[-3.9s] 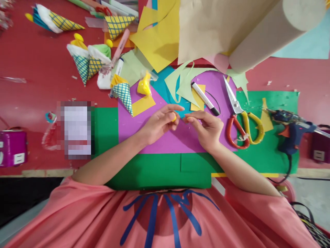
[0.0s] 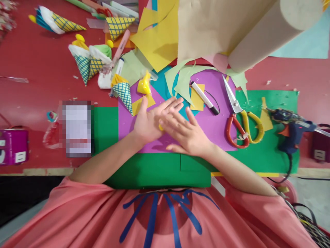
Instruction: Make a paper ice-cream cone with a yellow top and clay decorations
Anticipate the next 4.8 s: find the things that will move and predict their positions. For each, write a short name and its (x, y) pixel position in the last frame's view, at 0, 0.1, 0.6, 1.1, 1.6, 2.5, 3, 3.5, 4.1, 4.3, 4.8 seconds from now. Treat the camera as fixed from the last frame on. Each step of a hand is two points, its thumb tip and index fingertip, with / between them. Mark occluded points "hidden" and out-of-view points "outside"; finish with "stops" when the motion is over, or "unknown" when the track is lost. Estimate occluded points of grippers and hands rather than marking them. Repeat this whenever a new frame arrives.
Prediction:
small yellow clay ball: (161, 127) (157, 135) (176, 124) (176, 114) (171, 118) (170, 122) (181, 123) (180, 122) (180, 120) (180, 120) (181, 123)
left hand: (153, 96)/(178, 99) (153, 95)/(178, 99) (161, 96)/(184, 107) (176, 113)/(180, 111) (170, 111)/(172, 121) (173, 111)/(174, 122) (178, 118)/(182, 111) (178, 117)/(186, 121) (182, 120)/(184, 119) (182, 119)/(183, 121) (181, 120)/(187, 123)
right hand: (164, 150)/(156, 124) (162, 153)/(152, 130) (175, 128)/(174, 120) (181, 125)/(186, 114) (192, 117)/(189, 121) (188, 118)/(185, 126) (178, 127)/(175, 118) (178, 127)/(177, 117) (179, 124)/(175, 115) (177, 126)/(174, 113) (177, 128)/(173, 117)

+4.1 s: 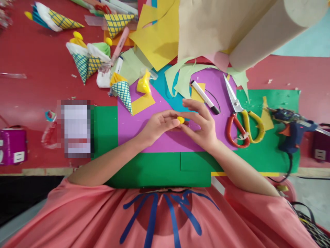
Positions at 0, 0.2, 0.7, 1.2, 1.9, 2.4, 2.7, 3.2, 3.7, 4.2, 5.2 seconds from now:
small yellow clay ball: (180, 120) (180, 120) (181, 123) (180, 123) (203, 106) (201, 108) (198, 107) (194, 105) (191, 105) (188, 106) (186, 108)
blue-checked paper cone with yellow top: (122, 90) (122, 90) (122, 90) (122, 90) (122, 90) (112, 71) (153, 90) (158, 106) (160, 112) stops
left hand: (182, 120)/(184, 119) (182, 119)/(183, 120) (181, 120)/(187, 123) (178, 119)/(187, 121) (128, 96)/(102, 74) (127, 90)/(105, 64) (150, 102)/(152, 96) (156, 119)/(153, 101) (157, 121)/(156, 106) (160, 122)/(159, 107) (160, 123)/(160, 108)
right hand: (179, 124)/(175, 115) (177, 126)/(174, 113) (177, 127)/(173, 117) (178, 127)/(174, 118) (205, 95)/(191, 111) (204, 97)/(189, 108) (201, 97)/(189, 107) (194, 108)/(191, 101) (192, 106)/(192, 99) (189, 109)/(191, 103) (187, 109)/(189, 104)

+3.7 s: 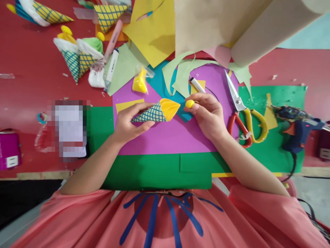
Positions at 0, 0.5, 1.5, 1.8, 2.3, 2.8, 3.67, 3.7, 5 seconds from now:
small yellow clay ball: (190, 104) (186, 106) (185, 108) (185, 108) (185, 107) (187, 110) (187, 112) stops
blue-checked paper cone with yellow top: (157, 112) (158, 114) (159, 114) (159, 114) (159, 114) (161, 118) (161, 118) (161, 118) (164, 120)
left hand: (155, 122)/(153, 106) (157, 123)/(156, 107) (158, 124)/(157, 108) (158, 124)/(158, 109) (158, 124)/(158, 108) (159, 128)/(160, 111) stops
right hand: (191, 105)/(192, 97) (188, 109)/(190, 102) (186, 109)/(188, 104) (186, 109)/(187, 104) (188, 109)/(188, 99) (185, 111)/(180, 107) (180, 120)/(179, 107) (180, 120)/(179, 108) (189, 109)/(181, 107)

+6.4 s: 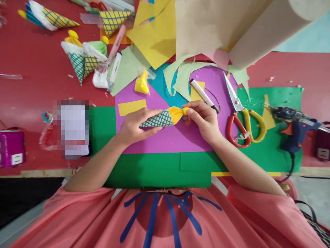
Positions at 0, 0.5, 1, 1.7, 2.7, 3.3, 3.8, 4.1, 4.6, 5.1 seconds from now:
blue-checked paper cone with yellow top: (163, 118) (162, 117) (161, 118) (163, 119) (166, 115) (165, 115) (164, 114) (163, 112) (165, 112) (166, 111)
left hand: (161, 127)/(162, 112) (161, 127)/(161, 111) (160, 128)/(160, 112) (162, 128)/(162, 113) (161, 124)/(164, 110) (161, 124)/(162, 110) (161, 122)/(160, 109) (160, 122)/(159, 107) (159, 121)/(161, 106) (160, 121)/(161, 104)
right hand: (186, 109)/(183, 108) (186, 115)/(183, 101) (184, 118)/(183, 108) (186, 115)/(181, 109) (188, 111)/(183, 107) (183, 118)/(182, 106) (186, 113)/(185, 103) (189, 109)/(190, 106) (188, 109)/(188, 103) (190, 108)/(189, 102)

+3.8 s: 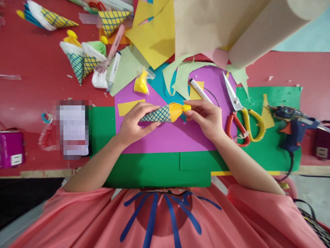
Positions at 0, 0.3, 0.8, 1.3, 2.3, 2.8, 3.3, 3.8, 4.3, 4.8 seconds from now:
small yellow clay ball: (187, 107) (186, 106) (187, 106) (187, 105) (179, 96) (160, 89) (160, 74) stops
blue-checked paper cone with yellow top: (163, 114) (162, 112) (164, 111) (165, 110) (172, 113) (164, 110) (156, 92) stops
clear bag of white clay: (100, 78) (100, 78) (100, 78) (100, 78) (100, 78) (100, 78) (100, 78) (102, 76) (175, 150) (162, 125)
left hand: (160, 122)/(160, 108) (160, 122)/(158, 107) (159, 121)/(161, 106) (159, 121)/(160, 104) (170, 127)/(166, 101) (166, 124)/(163, 96) (130, 94)/(131, 84) (112, 82)/(104, 77) (167, 144)/(170, 150) (154, 122)/(159, 126)
right hand: (185, 113)/(185, 103) (188, 108)/(189, 106) (188, 109)/(187, 103) (189, 107)/(188, 102) (179, 114)/(181, 102) (173, 119)/(171, 108) (176, 119)/(181, 118) (195, 113)/(198, 113) (198, 109)/(199, 111) (196, 108)/(200, 109)

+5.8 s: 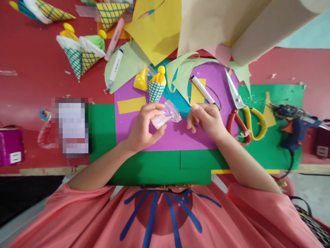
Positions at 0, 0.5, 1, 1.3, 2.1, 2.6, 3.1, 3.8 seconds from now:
clear bag of white clay: (166, 116) (174, 118) (174, 116) (173, 117) (168, 118) (168, 121) (167, 127) (170, 121)
left hand: (165, 125)/(163, 113) (171, 132)/(169, 109) (167, 126)/(162, 111) (162, 122)/(160, 117) (168, 120)/(168, 111) (164, 115)/(163, 117) (173, 125)/(164, 124) (171, 130)/(167, 116)
right hand: (192, 102)/(198, 121) (183, 112)/(183, 116) (183, 112)/(187, 115) (182, 114)/(191, 112) (177, 119)/(173, 113) (174, 128)/(170, 116) (171, 135)/(167, 122) (178, 122)/(175, 119)

